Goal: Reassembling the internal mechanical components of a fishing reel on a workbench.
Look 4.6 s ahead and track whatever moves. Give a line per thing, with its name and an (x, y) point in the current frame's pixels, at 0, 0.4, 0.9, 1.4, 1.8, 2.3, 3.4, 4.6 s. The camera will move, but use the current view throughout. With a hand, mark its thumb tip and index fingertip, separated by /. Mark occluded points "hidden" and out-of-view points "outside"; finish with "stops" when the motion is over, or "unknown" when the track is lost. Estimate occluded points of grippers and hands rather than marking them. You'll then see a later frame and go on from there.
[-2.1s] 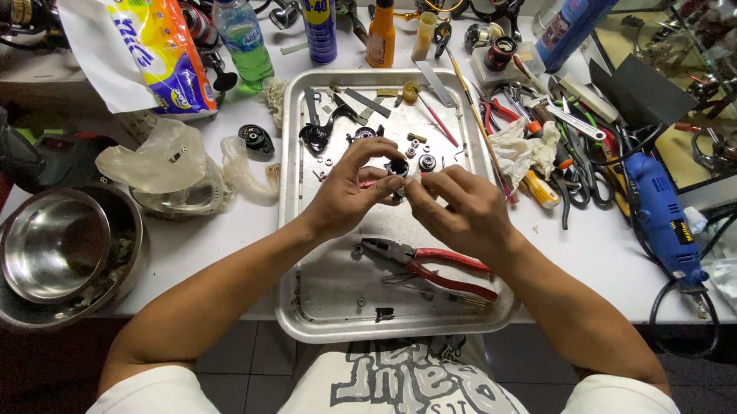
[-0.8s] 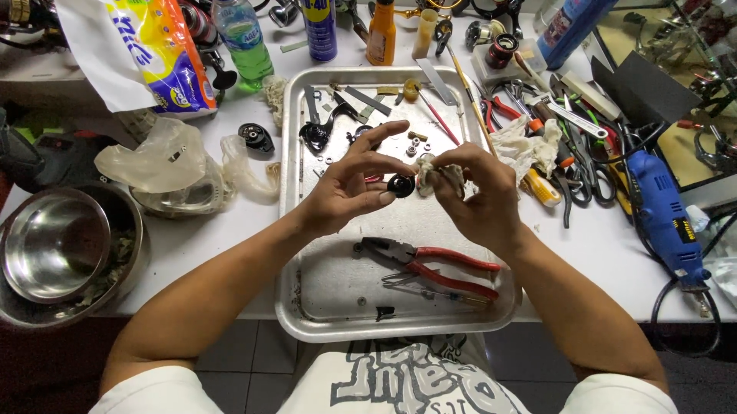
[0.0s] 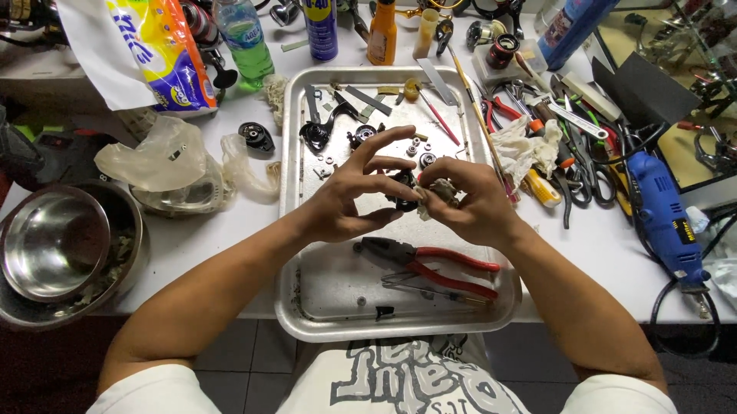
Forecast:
black reel body housing: (403, 190) (398, 182) (396, 175) (391, 167) (385, 156) (391, 163) (380, 167) (390, 165)
small crumpled white rag: (435, 198) (436, 181) (422, 188) (425, 178) (408, 191) (407, 200) (412, 185) (413, 186)
left hand: (402, 214)/(419, 198) (390, 191)/(405, 166) (385, 174)/(402, 149) (377, 161)/(392, 137) (376, 156)/(382, 128) (383, 160)/(385, 139) (368, 153)/(384, 138) (386, 163)/(384, 137)
right hand: (423, 191)/(416, 181) (434, 166)/(432, 160) (417, 179)/(411, 166) (429, 170)/(423, 159) (412, 184)/(404, 173) (403, 197)/(402, 186) (412, 186)/(409, 166) (417, 171)/(413, 178)

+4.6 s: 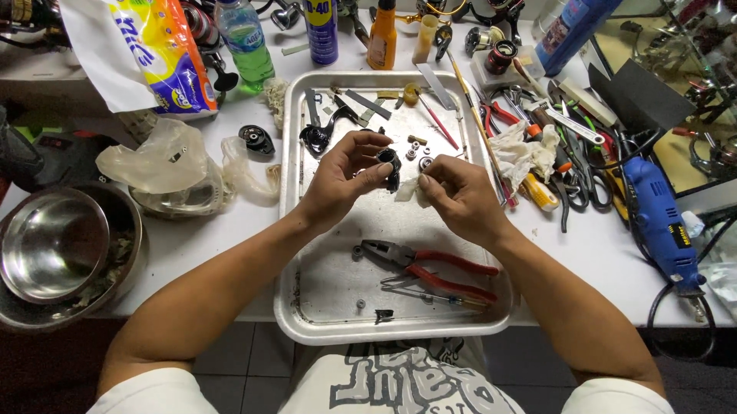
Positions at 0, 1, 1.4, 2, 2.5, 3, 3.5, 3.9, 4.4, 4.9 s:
black reel body housing: (389, 169) (390, 183) (389, 179) (395, 180) (393, 189) (396, 187) (385, 171) (387, 175) (399, 183) (458, 130)
small crumpled white rag: (412, 190) (405, 191) (406, 187) (404, 182) (410, 182) (421, 202) (408, 221) (407, 238) stops
left hand: (385, 167)/(384, 141) (394, 174)/(388, 159) (381, 158)/(383, 152) (383, 166)/(390, 152) (381, 173)/(392, 157) (381, 175)/(395, 153) (373, 159)/(386, 142) (377, 162)/(391, 144) (400, 191)/(403, 160) (416, 216)/(422, 199)
right hand: (417, 175)/(412, 182) (413, 185)/(403, 179) (415, 190)/(407, 187) (414, 193)/(398, 185) (421, 188)/(410, 185) (422, 188)/(413, 173) (397, 223)/(393, 217) (405, 194)/(418, 211) (401, 213)/(404, 164) (448, 154)/(455, 130)

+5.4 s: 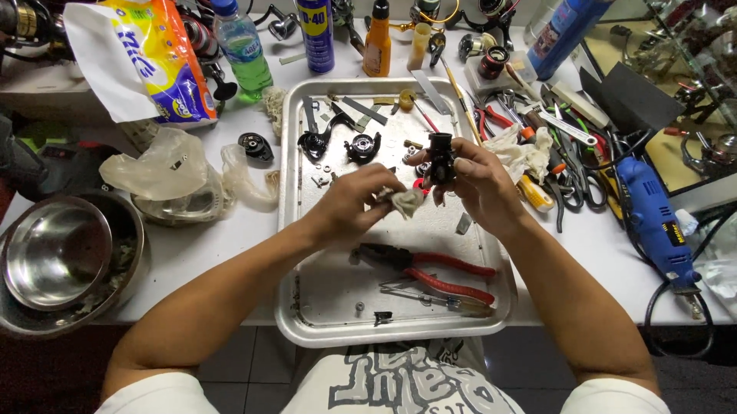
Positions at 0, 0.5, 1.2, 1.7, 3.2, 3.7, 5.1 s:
black reel body housing: (440, 160) (424, 176) (414, 184) (425, 172) (406, 194) (414, 194) (391, 192)
small crumpled white rag: (403, 201) (401, 174) (391, 184) (392, 230) (381, 245) stops
left hand: (392, 205)/(401, 192) (392, 182)/(389, 169) (393, 186)/(393, 174) (393, 222)/(396, 216) (389, 189)/(400, 155) (391, 194)/(402, 166) (403, 215)/(398, 160)
right hand: (458, 161)/(429, 150) (441, 182)/(418, 166) (426, 197)/(413, 182) (433, 189)/(418, 169) (402, 209)/(404, 174) (402, 210)/(416, 175) (418, 201)/(412, 178)

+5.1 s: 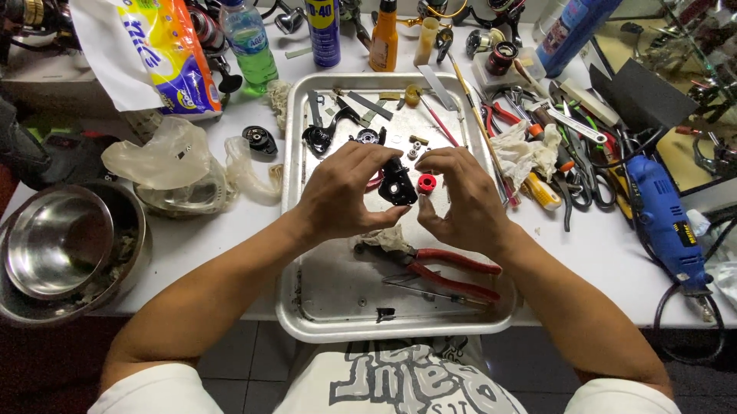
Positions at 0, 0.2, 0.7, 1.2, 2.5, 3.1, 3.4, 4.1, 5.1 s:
black reel body housing: (396, 184) (401, 190) (415, 181) (420, 177) (408, 180) (406, 176) (407, 178) (407, 180) (414, 181)
left hand: (408, 208)/(404, 151) (404, 210)/(412, 158) (401, 195)/(422, 163) (402, 188)/(402, 136) (404, 194)/(407, 162) (396, 180)/(412, 150) (394, 181)/(419, 151) (394, 181)/(418, 153) (400, 185)/(401, 168)
right hand: (424, 194)/(418, 169) (410, 190)/(417, 175) (404, 191)/(413, 170) (419, 186)/(427, 156) (424, 185)/(423, 183) (421, 184)/(421, 178) (417, 186)/(417, 179) (423, 186)/(414, 183) (412, 188)/(415, 155)

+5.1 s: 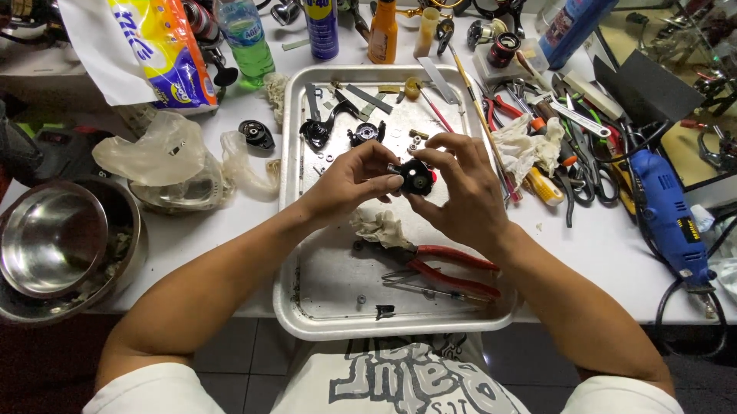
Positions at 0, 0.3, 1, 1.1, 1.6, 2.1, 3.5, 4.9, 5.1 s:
black reel body housing: (413, 178) (413, 178) (413, 179) (410, 175) (396, 151) (401, 124) (374, 138) (368, 109) (367, 112)
left hand: (399, 182)/(400, 165) (399, 179)/(398, 168) (404, 186)/(393, 178) (400, 180)/(388, 172) (390, 156)/(380, 157) (389, 127)/(381, 134) (367, 118)/(367, 137) (352, 107)/(352, 99) (351, 107)/(352, 103)
right hand: (410, 185)/(414, 152) (406, 190)/(411, 153) (398, 195)/(406, 153) (394, 201)/(407, 151) (402, 202)/(420, 149) (449, 171)/(450, 122) (439, 140)/(436, 131) (380, 179)/(374, 168) (379, 178)/(363, 169)

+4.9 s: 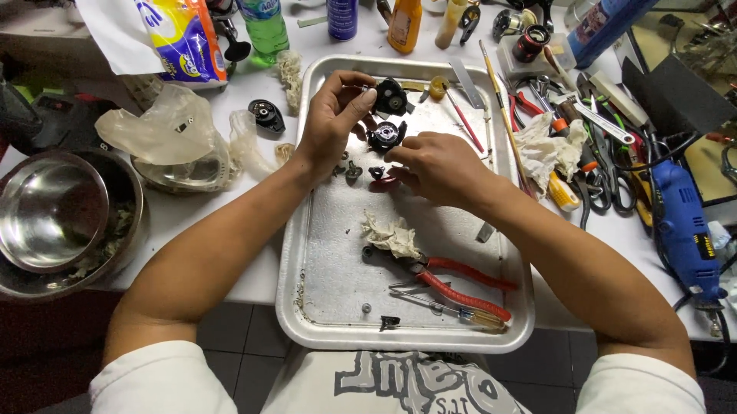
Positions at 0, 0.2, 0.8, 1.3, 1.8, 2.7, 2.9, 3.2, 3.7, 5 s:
black reel body housing: (389, 98) (388, 101) (393, 104) (417, 147) (426, 169) (427, 163) (429, 163) (429, 164) (439, 174) (439, 161)
tiny black reel component: (377, 173) (377, 173) (380, 171) (434, 163) (439, 163) hidden hidden hidden hidden hidden
curved red reel trim piece: (386, 182) (386, 184) (389, 190) (407, 188) stops
left hand: (373, 95)/(372, 87) (372, 95)/(372, 90) (375, 97)/(378, 83) (407, 147)/(416, 136) (416, 169)/(428, 155) (412, 166)/(423, 143) (414, 167)/(422, 142) (418, 170)/(425, 148) (428, 177)/(440, 164) (434, 180)/(444, 132)
right hand: (394, 172)/(388, 160) (392, 171)/(376, 160) (386, 175)/(387, 165) (443, 175)/(442, 160) (445, 169)/(442, 156) (439, 179)/(435, 154) (440, 178)/(437, 151) (443, 177)/(439, 155) (448, 179)/(445, 166) (446, 186)/(453, 149)

